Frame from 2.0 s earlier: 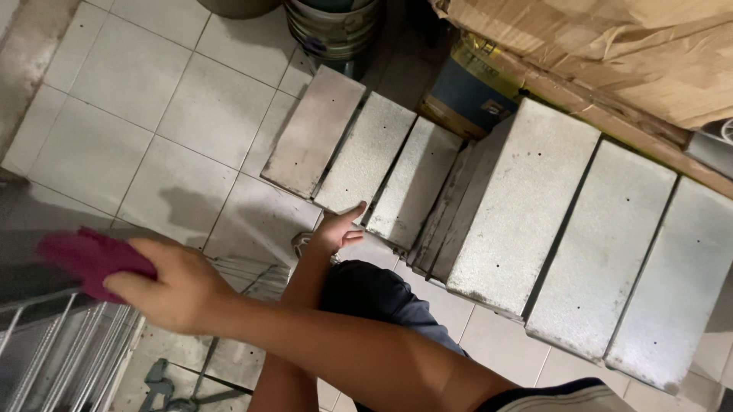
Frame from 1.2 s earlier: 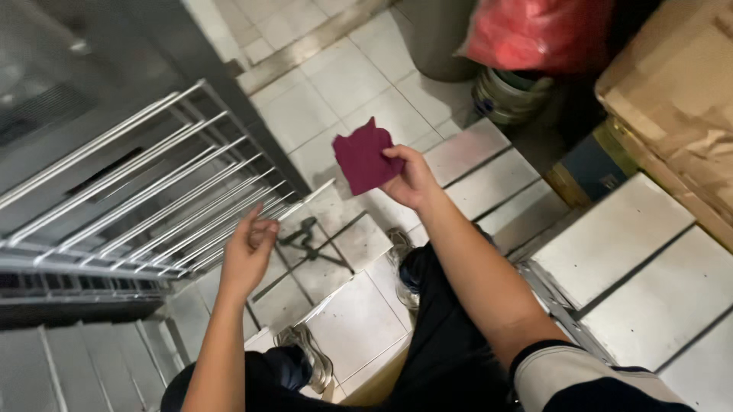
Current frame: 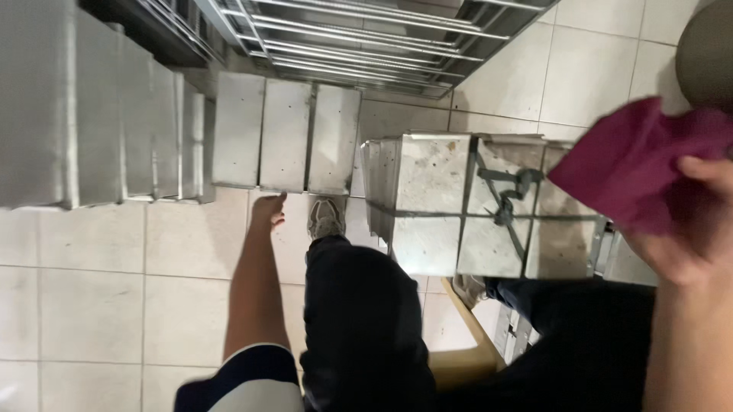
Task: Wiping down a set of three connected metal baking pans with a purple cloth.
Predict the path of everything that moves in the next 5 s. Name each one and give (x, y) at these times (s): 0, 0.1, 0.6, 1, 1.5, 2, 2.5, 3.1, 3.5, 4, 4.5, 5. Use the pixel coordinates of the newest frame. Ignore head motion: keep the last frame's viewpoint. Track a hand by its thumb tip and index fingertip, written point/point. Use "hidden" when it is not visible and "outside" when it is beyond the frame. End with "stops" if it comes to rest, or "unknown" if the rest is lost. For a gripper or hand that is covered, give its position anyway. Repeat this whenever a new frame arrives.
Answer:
purple cloth: (630, 166) (616, 170) (627, 188) (615, 159) (699, 178) outside outside outside (625, 191) (642, 139) (558, 207) (496, 195)
set of three connected metal baking pans: (286, 135) (286, 135) (282, 131) (285, 117) (288, 145) (269, 114) (391, 106) (558, 178) (573, 184) (542, 178) (538, 178) (528, 174)
rectangular metal pan lid: (286, 135) (286, 135) (283, 133) (285, 117) (276, 136) (236, 98) (378, 71) (551, 174) (573, 184) (542, 178) (538, 178) (528, 174)
left hand: (286, 191)/(284, 199) (293, 190)/(295, 203) (283, 189)/(278, 190) (285, 171)/(262, 172) (264, 185)/(265, 190) (212, 176)/(216, 170) (374, 228)/(331, 203) (558, 317)/(512, 290) (492, 164)/(485, 157) (497, 127)/(430, 81) (475, 141)/(427, 83) (463, 136)/(421, 81)
right hand: (680, 162)/(679, 126) (663, 165)/(671, 134) (661, 207)/(644, 192) (662, 159)/(659, 127) outside outside outside outside (631, 229)/(634, 185) (606, 185)/(651, 119) (542, 247)/(563, 195) (477, 247)/(492, 183)

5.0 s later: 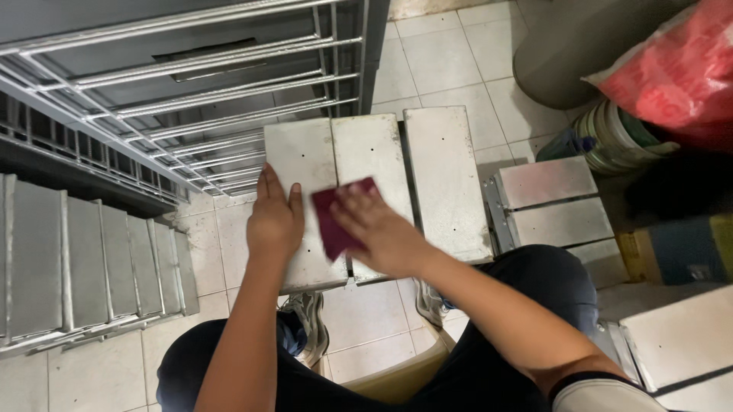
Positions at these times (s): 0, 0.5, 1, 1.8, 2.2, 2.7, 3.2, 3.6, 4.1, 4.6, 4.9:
purple cloth: (339, 215) (400, 142) (409, 165) (382, 184) (369, 169) (428, 176) (339, 243) (444, 145) (387, 171) (329, 234) (417, 128)
left hand: (296, 188)/(267, 168) (292, 184)/(267, 168) (290, 182)/(267, 167) (292, 183)/(267, 169) (284, 178)/(267, 165) (291, 181)/(264, 163) (290, 180)/(265, 160) (291, 180)/(264, 160) (291, 182)/(266, 162) stops
right hand: (345, 253)/(331, 208) (396, 171)/(394, 137) (393, 198)/(412, 159) (385, 212)/(382, 178) (367, 192)/(362, 190) (442, 194)/(437, 179) (351, 275)/(330, 259) (447, 166)/(451, 137) (395, 198)/(393, 170) (337, 262)/(317, 237) (407, 152)/(422, 124)

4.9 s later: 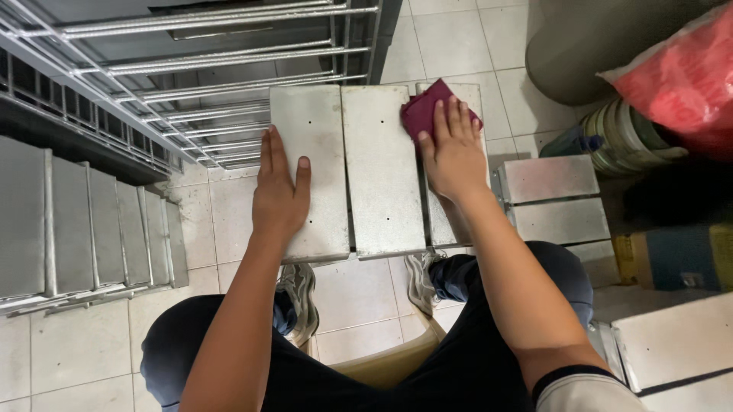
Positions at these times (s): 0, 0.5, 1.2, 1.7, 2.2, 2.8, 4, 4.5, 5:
purple cloth: (431, 111) (396, 127) (407, 130) (334, 210) (345, 173) (288, 104) (411, 109) (370, 221) (461, 130)
left hand: (302, 159)/(271, 129) (301, 160)/(272, 128) (302, 159)/(269, 128) (302, 162)/(270, 129) (291, 157)/(261, 131) (256, 153)/(268, 138) (290, 154)/(272, 136) stops
right hand: (419, 135)/(436, 106) (401, 157)/(402, 132) (405, 160)/(409, 126) (344, 230)/(323, 207) (351, 199)/(342, 201) (291, 129)/(282, 97) (404, 137)/(412, 97) (378, 256)/(364, 222) (452, 148)/(467, 119)

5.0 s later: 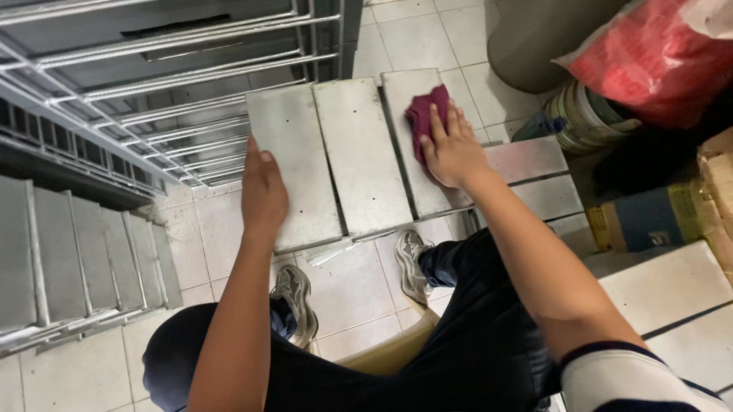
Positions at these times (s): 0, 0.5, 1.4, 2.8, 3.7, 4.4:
purple cloth: (427, 119) (381, 117) (413, 92) (246, 106) (431, 121) (517, 92)
set of three connected metal baking pans: (361, 158) (361, 159) (356, 164) (358, 158) (363, 157) (382, 122)
rectangular metal pan lid: (361, 158) (361, 159) (356, 164) (357, 152) (363, 157) (382, 132)
left hand: (264, 154)/(251, 138) (255, 153)/(248, 140) (279, 166)/(238, 151) (226, 156)/(248, 156) (242, 155)/(246, 154) (302, 169)/(233, 128)
right hand: (421, 136)/(432, 108) (380, 146)/(384, 111) (413, 102)/(419, 70) (248, 134)/(240, 102) (422, 137)/(439, 114) (519, 85)/(520, 69)

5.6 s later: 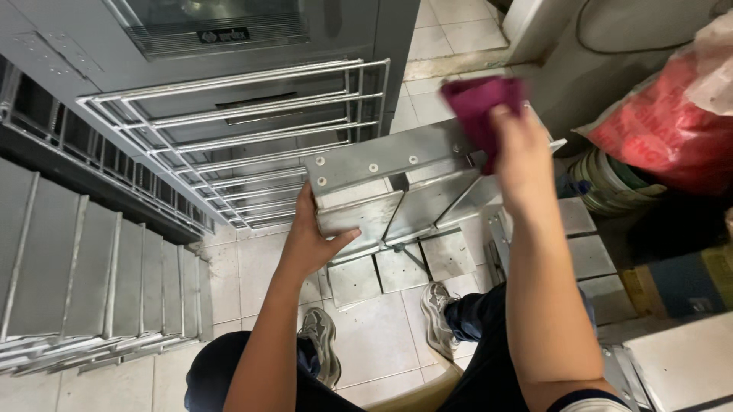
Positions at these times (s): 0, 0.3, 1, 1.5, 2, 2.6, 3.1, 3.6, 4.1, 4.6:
purple cloth: (481, 110) (554, 103) (334, 189) (536, 129) (519, 145) (371, 192) (495, 126) (476, 125) (511, 195) (520, 164)
set of three connected metal baking pans: (426, 183) (430, 183) (436, 177) (444, 186) (431, 186) (434, 178) (430, 183) (430, 182) (424, 177) (400, 174)
rectangular metal pan lid: (426, 206) (436, 203) (442, 206) (446, 207) (435, 206) (433, 206) (431, 206) (435, 206) (427, 198) (404, 195)
left hand: (362, 234)/(314, 175) (362, 232)/(322, 175) (360, 240)/(338, 192) (367, 235)/(323, 177) (369, 232)/(321, 176) (368, 228)/(326, 173) (364, 233)/(324, 174) (365, 233)/(319, 177) (359, 226)/(309, 172) (320, 198)/(299, 184)
right hand: (493, 115)/(483, 118) (590, 89)/(580, 74) (381, 215)/(333, 187) (572, 148)/(545, 110) (553, 164)/(528, 140) (395, 227)/(363, 198) (533, 139)/(501, 116) (498, 146)/(480, 127) (505, 186)/(505, 179) (516, 154)/(513, 159)

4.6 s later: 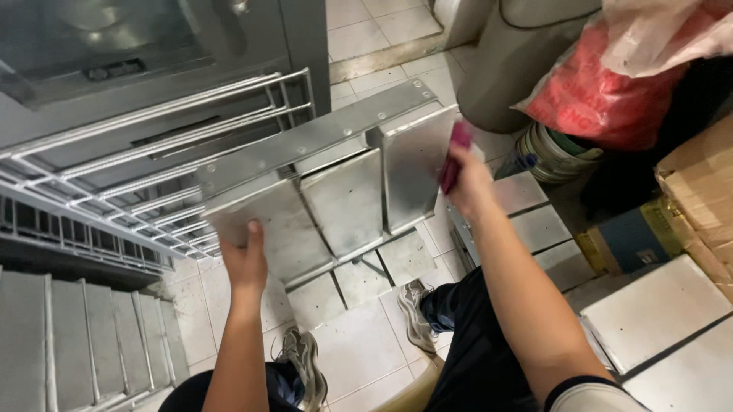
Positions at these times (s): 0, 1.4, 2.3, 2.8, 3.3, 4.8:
purple cloth: (455, 154) (457, 158) (459, 181) hidden hidden (450, 165)
set of three connected metal baking pans: (338, 183) (330, 208) (316, 224) hidden hidden (339, 224)
rectangular metal pan lid: (346, 204) (367, 340) (358, 339) (381, 333) (316, 259) (305, 190)
left hand: (258, 222)/(236, 209) (362, 325)/(342, 293) (354, 354)/(367, 349) (330, 330)/(352, 317) (298, 271)/(284, 268) (251, 169)/(225, 169)
right hand: (449, 145)/(448, 150) (461, 177)/(444, 168) (445, 178)/(456, 163) unknown

